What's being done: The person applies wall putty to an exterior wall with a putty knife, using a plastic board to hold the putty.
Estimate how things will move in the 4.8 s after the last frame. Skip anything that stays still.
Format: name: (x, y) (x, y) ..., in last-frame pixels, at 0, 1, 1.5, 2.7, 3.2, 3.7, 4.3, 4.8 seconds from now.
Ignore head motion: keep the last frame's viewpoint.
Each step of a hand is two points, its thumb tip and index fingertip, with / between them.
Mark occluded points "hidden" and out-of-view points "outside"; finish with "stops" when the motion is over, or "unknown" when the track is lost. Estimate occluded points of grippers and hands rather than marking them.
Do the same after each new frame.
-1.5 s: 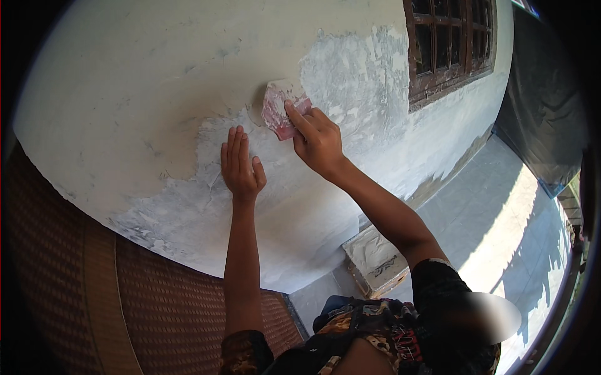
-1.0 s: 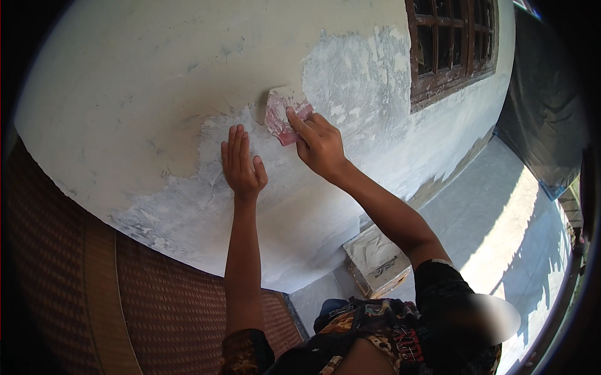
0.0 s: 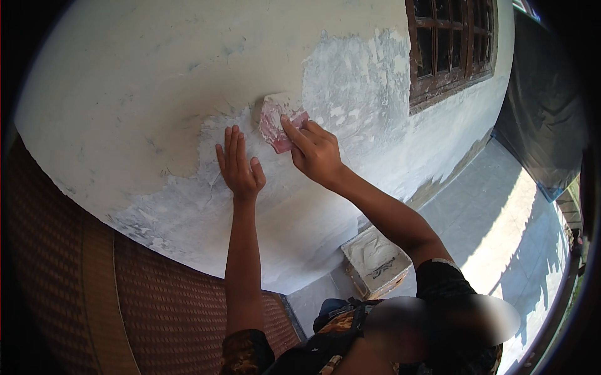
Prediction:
pink plastic putty scraper: (281, 122) (300, 112) (314, 180) (377, 268) (361, 260) (350, 250) (359, 265) (364, 249)
right hand: (299, 139)/(285, 115) (312, 137)/(298, 118) (321, 193)/(316, 191) (377, 271)/(379, 271) (365, 264)/(365, 262) (355, 256)/(355, 252) (363, 267)/(361, 264) (371, 250)/(367, 249)

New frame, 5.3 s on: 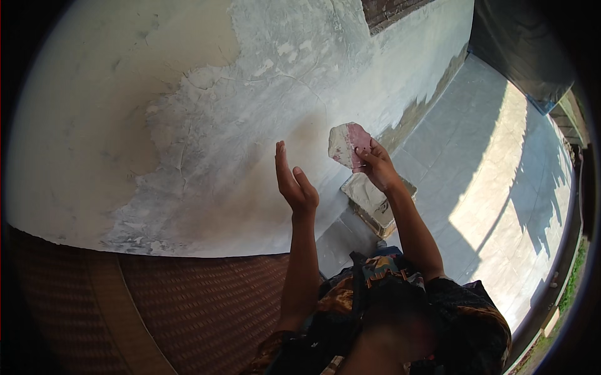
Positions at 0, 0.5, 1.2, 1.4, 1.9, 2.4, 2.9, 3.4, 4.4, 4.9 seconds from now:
pink plastic putty scraper: (349, 144) (325, 100) (278, 7) outside (250, 2) outside outside (244, 10) (249, 6) outside
left hand: (293, 167)/(280, 146) (261, 143)/(240, 118) (220, 107)/(193, 92) (216, 106)/(186, 93) (216, 106)/(186, 95) (220, 105)/(191, 92) (218, 103)/(191, 88) (212, 100)/(191, 80) stops
right hand: (355, 149)/(350, 139) (336, 106)/(328, 90) (290, 10)/(282, 0) (283, 4)/outside (270, 17)/outside (272, 14)/outside (267, 23)/(250, 1) (260, 32)/(243, 11) (269, 26)/(250, 7) (279, 20)/outside

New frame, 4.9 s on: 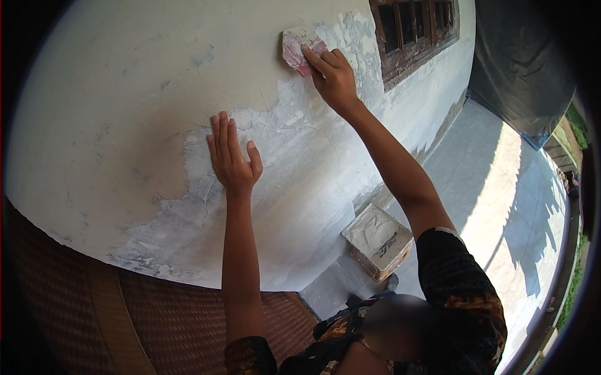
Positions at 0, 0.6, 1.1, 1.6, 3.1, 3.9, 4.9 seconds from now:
pink plastic putty scraper: (302, 51) (293, 60) (281, 65) (301, 48) (308, 50) (302, 117) (302, 104)
left hand: (245, 143)/(230, 120) (245, 142)/(230, 120) (244, 143)/(229, 121) (244, 144)/(229, 122) (248, 145)/(232, 124) (271, 137)/(257, 116) (273, 128)/(259, 106)
right hand: (312, 75)/(300, 53) (305, 81)/(296, 59) (298, 85)/(284, 63) (314, 72)/(303, 49) (318, 75)/(311, 51) (317, 125)/(303, 109) (310, 116)/(301, 95)

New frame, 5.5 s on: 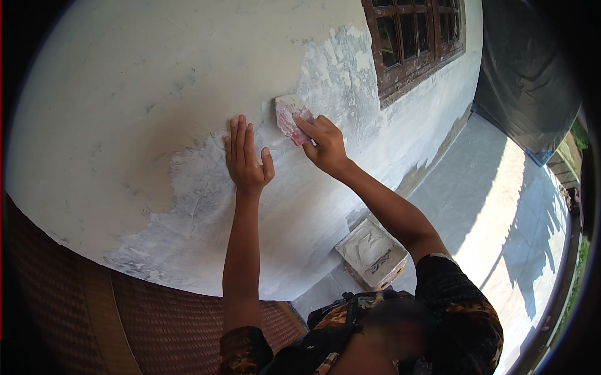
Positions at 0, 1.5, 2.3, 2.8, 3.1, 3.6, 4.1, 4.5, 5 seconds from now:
pink plastic putty scraper: (293, 118) (295, 111) (305, 85) (310, 87) (302, 94) (294, 104) (283, 123) (280, 144) (296, 119)
left hand: (263, 146)/(249, 122) (266, 145)/(254, 122) (263, 145)/(251, 122) (263, 145)/(250, 122) (264, 145)/(252, 122) (254, 156)/(239, 134) stops
right hand: (305, 131)/(294, 109) (309, 125)/(297, 101) (315, 106)/(307, 82) (317, 108)/(312, 85) (311, 116)/(310, 89) (302, 122)/(299, 99) (294, 146)/(291, 116) (292, 156)/(284, 132) (302, 138)/(297, 114)

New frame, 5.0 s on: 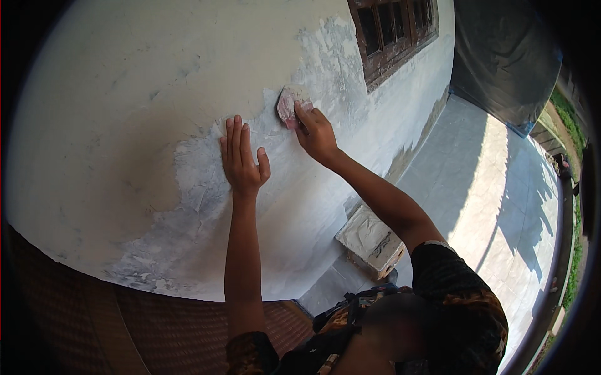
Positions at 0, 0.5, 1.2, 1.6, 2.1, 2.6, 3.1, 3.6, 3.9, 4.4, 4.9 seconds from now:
pink plastic putty scraper: (291, 107) (292, 110) (295, 83) (281, 122) (285, 122) (310, 151) (355, 191) (372, 227) (366, 247) (349, 260) (354, 257)
left hand: (258, 147)/(244, 123) (255, 146)/(242, 123) (255, 144)/(241, 122) (253, 147)/(239, 124) (258, 145)/(244, 121) (259, 151)/(246, 129) (321, 205)/(311, 189) (346, 243)/(337, 233) (349, 258)/(341, 250) (344, 266)/(337, 259) (338, 267)/(331, 262)
right hand: (298, 125)/(293, 101) (296, 128)/(291, 105) (303, 112)/(297, 84) (292, 143)/(287, 117) (296, 142)/(290, 117) (317, 173)/(314, 157) (362, 195)/(357, 197) (373, 231)/(371, 234) (369, 251)/(368, 249) (351, 267)/(351, 267) (353, 263)/(351, 265)

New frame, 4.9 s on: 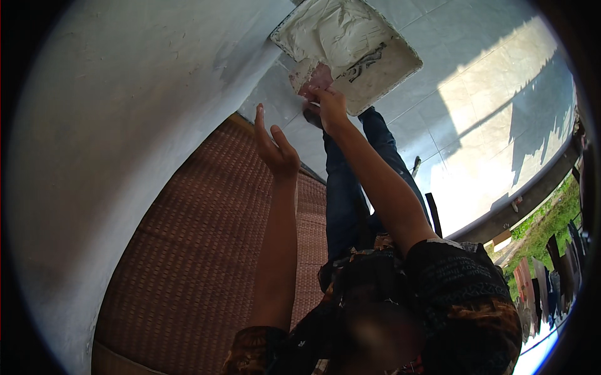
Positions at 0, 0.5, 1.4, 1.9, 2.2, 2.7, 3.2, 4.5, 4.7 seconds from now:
pink plastic putty scraper: (311, 78) (320, 111) (313, 50) (300, 45) (303, 37) (296, 43) (316, 50) hidden hidden
left hand: (274, 125)/(260, 107) (291, 117)/(278, 98) (288, 124)/(275, 106) (286, 126)/(273, 107) (284, 128)/(271, 110) (283, 129)/(269, 112) (292, 125)/(278, 107) unknown
right hand: (308, 89)/(304, 92) (321, 113)/(315, 119) (323, 53)/(323, 52) (313, 51)/(304, 45) (307, 36)/(300, 31) (307, 43)/(295, 37) (324, 50)/(316, 46) unknown

